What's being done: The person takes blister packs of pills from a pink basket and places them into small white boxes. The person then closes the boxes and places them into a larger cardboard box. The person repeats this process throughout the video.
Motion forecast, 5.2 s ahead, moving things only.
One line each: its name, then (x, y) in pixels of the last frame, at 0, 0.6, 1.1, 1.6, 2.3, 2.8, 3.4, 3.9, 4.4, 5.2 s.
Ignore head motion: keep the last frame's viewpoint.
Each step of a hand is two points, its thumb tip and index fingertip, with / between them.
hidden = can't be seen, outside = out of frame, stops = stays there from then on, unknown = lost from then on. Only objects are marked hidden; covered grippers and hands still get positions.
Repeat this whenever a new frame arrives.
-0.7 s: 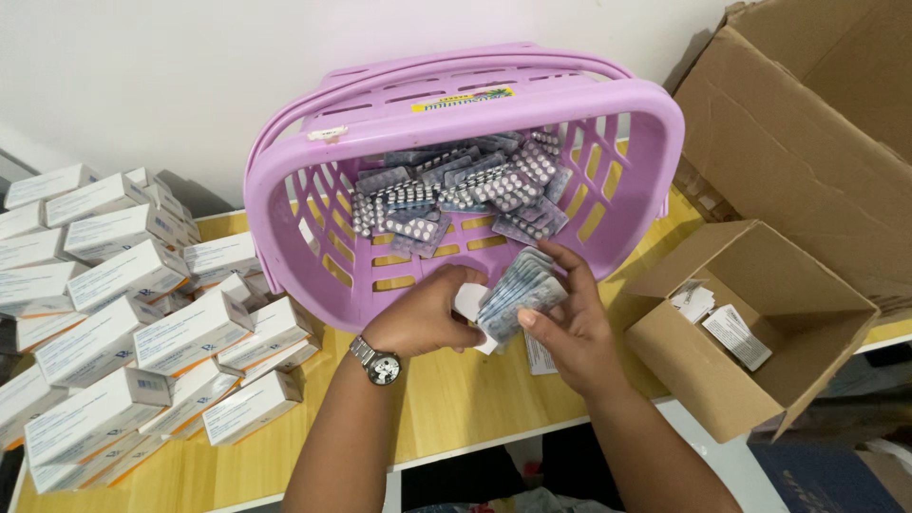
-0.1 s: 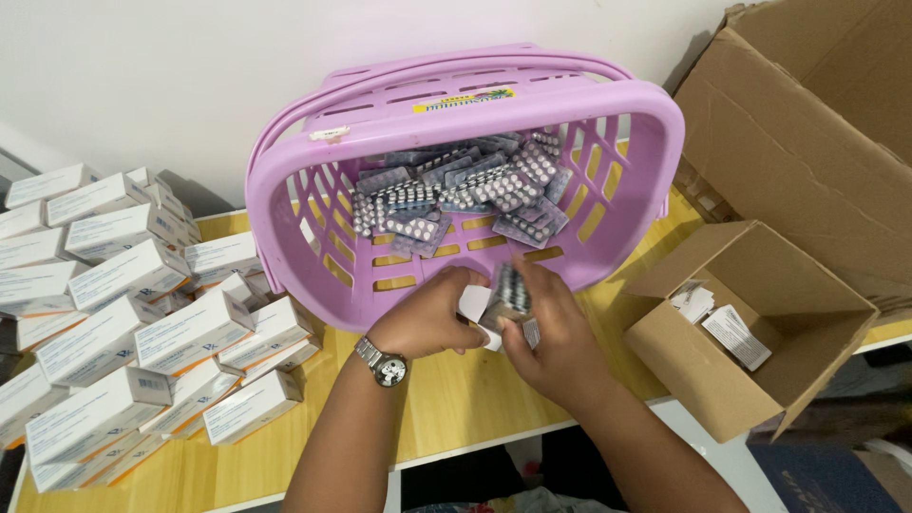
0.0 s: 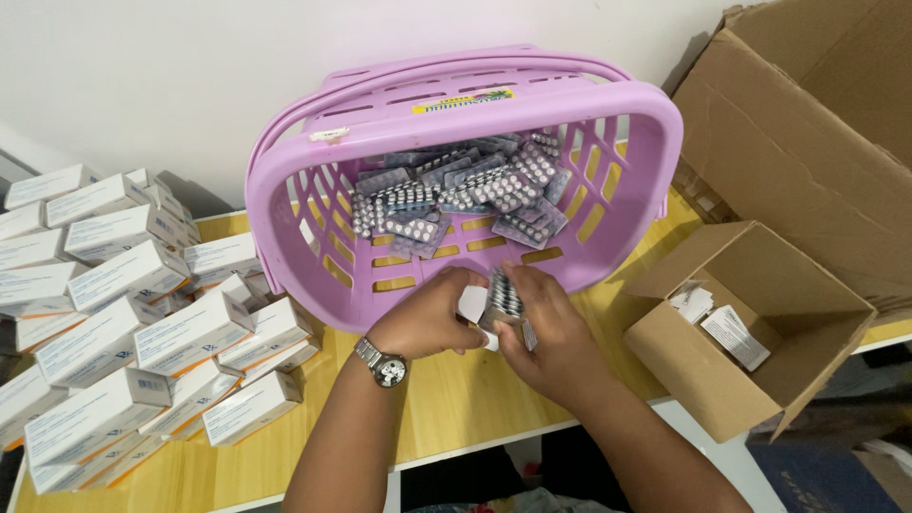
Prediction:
stack of pill blister packs: (502, 302) (502, 310) (501, 306) (503, 314) (503, 351) (499, 349) (500, 354) (495, 342) hidden hidden
small white medicine box: (477, 313) (483, 315) (485, 311) (491, 314) (493, 343) (494, 340) (488, 334) (486, 328) (484, 318) (486, 330)
folded paper leaflet: (529, 336) (529, 336) (529, 336) (529, 336) (543, 343) (581, 322) hidden hidden hidden hidden
left hand: (486, 340)/(488, 293) (484, 341)/(487, 294) (489, 338)/(486, 289) (487, 342)/(489, 286) (493, 373)/(512, 303) (483, 371)/(506, 301) (486, 374)/(507, 304) (480, 362)/(504, 289) (485, 331)/(489, 245) (469, 340)/(475, 314)
right hand: (503, 327)/(511, 263) (499, 331)/(507, 279) (496, 335)/(502, 282) (519, 342)/(520, 297) (534, 380)/(536, 318) (581, 326)/(575, 302) (517, 335)/(503, 340) (494, 363)/(496, 331) (504, 322)/(509, 295) (502, 337)/(501, 326)

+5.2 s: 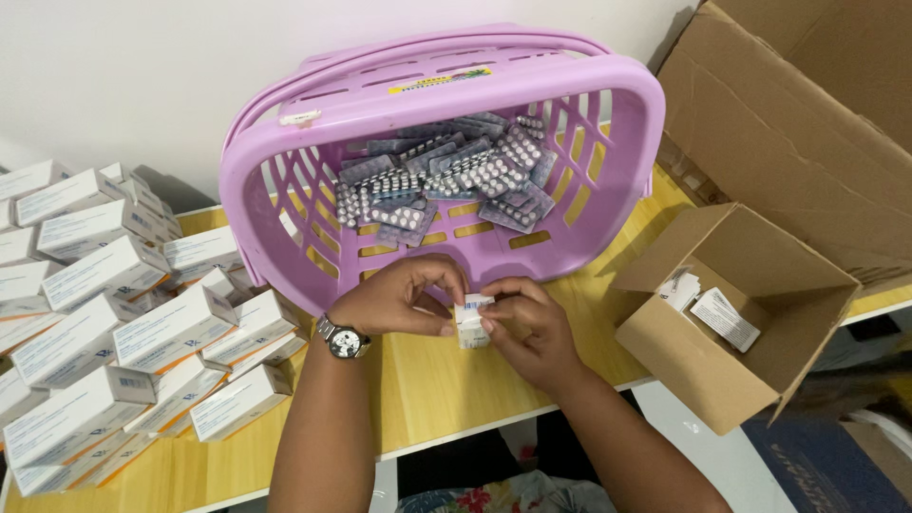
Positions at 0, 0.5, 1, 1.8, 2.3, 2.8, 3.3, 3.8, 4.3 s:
small white medicine box: (473, 321) (475, 321) (475, 315) (186, 435) (211, 373) stops
small open cardboard box: (737, 313) (737, 313) (737, 313) (737, 313) (737, 313) (737, 313) (741, 315) (728, 289) (703, 291)
folded paper leaflet: (725, 319) (725, 319) (725, 319) (725, 319) (725, 319) (725, 319) (728, 281) (732, 230) (716, 247)
left hand: (452, 330)/(458, 304) (464, 343)/(470, 318) (464, 358)/(471, 328) (179, 488)/(132, 464) (205, 424)/(194, 392) (659, 385)/(701, 346) (690, 397)/(729, 389) (681, 370)/(721, 354) (709, 374)/(753, 351)
right hand: (486, 325)/(484, 314) (483, 338)/(488, 321) (477, 343)/(489, 326) (429, 396)/(431, 380) (439, 404)/(440, 389) (820, 325)/(834, 300) (707, 325)/(686, 312) (752, 249)/(723, 221) (750, 258)/(698, 231)

